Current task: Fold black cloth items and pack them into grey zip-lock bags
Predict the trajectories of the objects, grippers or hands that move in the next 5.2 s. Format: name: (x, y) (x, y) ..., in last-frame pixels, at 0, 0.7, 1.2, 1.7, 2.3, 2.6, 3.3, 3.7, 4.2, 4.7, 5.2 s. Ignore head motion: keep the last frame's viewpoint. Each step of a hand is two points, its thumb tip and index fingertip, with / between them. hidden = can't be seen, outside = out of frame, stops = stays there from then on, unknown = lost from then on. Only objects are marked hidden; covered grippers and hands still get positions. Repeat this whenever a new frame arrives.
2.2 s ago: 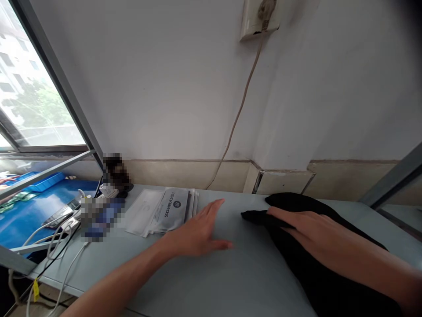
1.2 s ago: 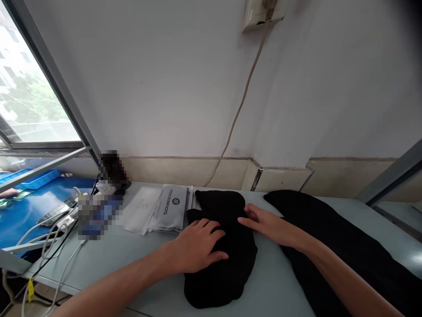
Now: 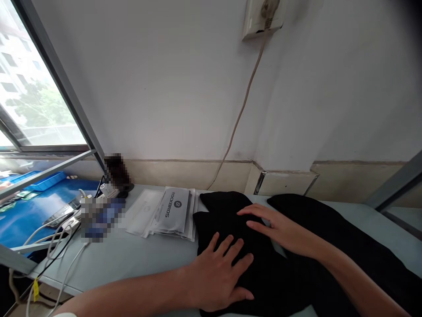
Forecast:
black cloth item: (247, 255) (241, 264) (238, 263) (239, 238) (240, 245) (245, 249) (231, 223) (229, 214) (239, 238) (233, 225) (234, 225)
left hand: (258, 301)/(254, 256) (243, 253)/(245, 239) (214, 208)/(213, 203) (213, 190)/(216, 188) (231, 245)/(224, 239) (236, 277)/(237, 253) (216, 247)/(228, 238) (211, 227)/(221, 225) (211, 215)/(216, 216) (208, 203)/(213, 205) (222, 214)/(224, 209)
right hand: (247, 220)/(238, 212) (249, 229)/(243, 208) (253, 210)/(255, 212) (265, 194)/(266, 194) (250, 224)/(243, 216) (247, 232)/(237, 216) (251, 253)/(234, 224) (258, 238)/(239, 226) (252, 217)/(246, 222) (247, 213)/(241, 207) (244, 210)/(242, 207)

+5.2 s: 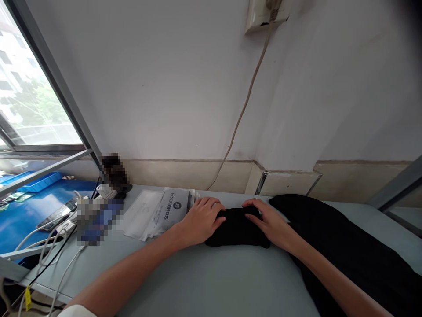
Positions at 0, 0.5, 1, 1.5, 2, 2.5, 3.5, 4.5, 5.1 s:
black cloth item: (236, 227) (235, 231) (235, 235) (232, 232) (233, 237) (235, 235) (235, 236) (234, 233) (256, 253)
left hand: (224, 217)/(225, 211) (224, 231)/(223, 219) (230, 247)/(232, 236) (227, 259)/(238, 245) (237, 264)/(235, 260) (236, 264)/(234, 256) (234, 263)/(231, 255) (229, 256)/(230, 248) (224, 255)/(228, 243)
right hand: (246, 211)/(243, 208) (242, 214)/(242, 214) (240, 225)/(227, 215) (237, 222)/(230, 213) (232, 226)/(226, 209) (238, 219)/(233, 202) (237, 224)/(231, 205) (235, 226)/(228, 208) (235, 230)/(237, 221)

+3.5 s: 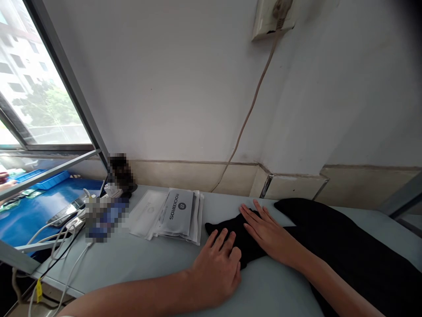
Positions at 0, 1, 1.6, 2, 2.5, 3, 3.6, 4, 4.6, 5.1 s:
black cloth item: (240, 238) (239, 235) (261, 255) (268, 261) (268, 262) (271, 259) (275, 255) (267, 258) (261, 275) (243, 255)
frosted grey zip-lock bag: (146, 213) (146, 213) (146, 213) (146, 213) (147, 215) (147, 212) (202, 272) (217, 254) (213, 221) (213, 233)
left hand: (239, 264)/(236, 257) (234, 258)/(235, 250) (229, 256)/(233, 244) (211, 213)/(215, 211) (161, 204)/(162, 206) (158, 195)/(157, 199) (225, 233)/(219, 241) (224, 211)/(216, 223) (228, 216)/(225, 225) (227, 210)/(217, 220)
right hand: (242, 226)/(236, 207) (240, 228)/(233, 210) (240, 231)/(242, 223) (248, 233)/(245, 224) (249, 231)/(245, 227) unknown

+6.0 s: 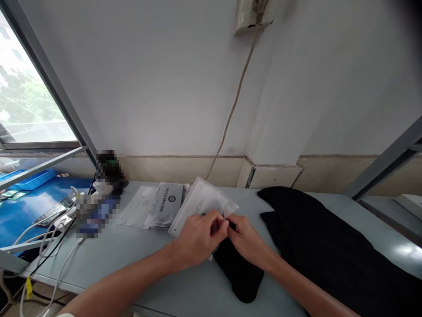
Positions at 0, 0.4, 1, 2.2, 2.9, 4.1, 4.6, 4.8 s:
black cloth item: (237, 262) (233, 242) (238, 253) (219, 196) (224, 196) (225, 211) (219, 233) (217, 227)
frosted grey zip-lock bag: (203, 211) (217, 204) (216, 219) (197, 188) (209, 200) (212, 218) (216, 231) (215, 225)
left hand: (225, 222)/(221, 229) (206, 196)/(200, 180) (215, 225)/(216, 219) (200, 191)/(198, 192) (214, 207)/(207, 195) (198, 191)/(203, 199) unknown
right hand: (219, 223)/(220, 234) (228, 204)/(221, 200) (219, 215)/(215, 210) (232, 198)/(231, 204) (234, 200)/(238, 200) (230, 207)/(229, 205) (223, 237)/(216, 226) (221, 222)/(217, 219)

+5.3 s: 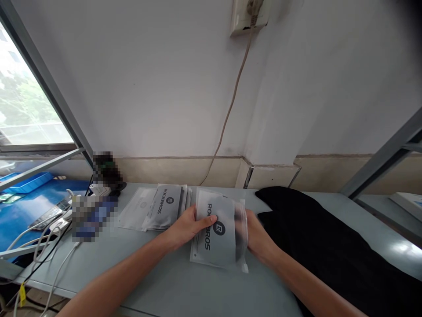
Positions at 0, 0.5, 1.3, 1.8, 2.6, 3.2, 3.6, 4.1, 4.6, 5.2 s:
black cloth item: (219, 231) (216, 224) (206, 213) (216, 227) (219, 223) (213, 218) (214, 221) (195, 200) (220, 209) (218, 222)
frosted grey zip-lock bag: (218, 230) (215, 223) (205, 213) (216, 226) (219, 223) (213, 218) (215, 219) (196, 198) (221, 206) (218, 219)
left hand: (217, 214)/(217, 213) (219, 219)/(213, 205) (208, 203)/(202, 198) (217, 216)/(214, 206) (220, 220)/(219, 219) (214, 211)/(212, 207) (217, 214)/(216, 212) (200, 194)/(199, 193) (203, 197)/(201, 193) (197, 196)/(202, 201)
right hand: (218, 216)/(214, 211) (220, 218)/(215, 214) (221, 214)/(216, 201) (217, 226)/(214, 207) (222, 214)/(215, 211) (225, 213)/(216, 199) (223, 217)/(214, 194) (220, 213)/(218, 199) (239, 192)/(238, 195) (233, 198)/(232, 201)

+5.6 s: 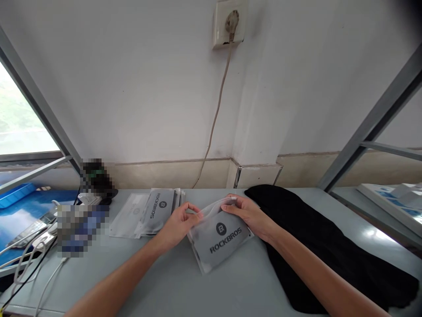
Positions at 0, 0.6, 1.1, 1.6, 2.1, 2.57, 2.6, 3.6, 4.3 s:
black cloth item: (221, 237) (226, 277) (228, 240) (207, 200) (157, 206) hidden hidden hidden hidden
frosted grey zip-lock bag: (220, 234) (219, 275) (225, 236) (207, 198) (158, 206) (160, 211) (162, 211) (170, 213) (175, 215)
stack of filled grey zip-lock bags: (162, 211) (162, 211) (162, 211) (162, 211) (162, 211) (162, 211) (162, 211) (165, 221) (173, 221)
left hand: (207, 215)/(203, 217) (208, 217)/(206, 224) (205, 224)/(197, 233) (198, 201)/(197, 197) (155, 182)/(146, 175) (178, 204)/(172, 191) (179, 203)/(172, 192) (183, 208)/(179, 191) (186, 212)/(186, 196)
right hand: (220, 205)/(224, 209) (209, 224)/(216, 229) (227, 196)/(233, 204) (234, 191)/(237, 199) (206, 220)/(207, 225) (206, 218)/(206, 223) (205, 219)/(204, 223) (189, 215)/(187, 203) (191, 221)/(189, 204)

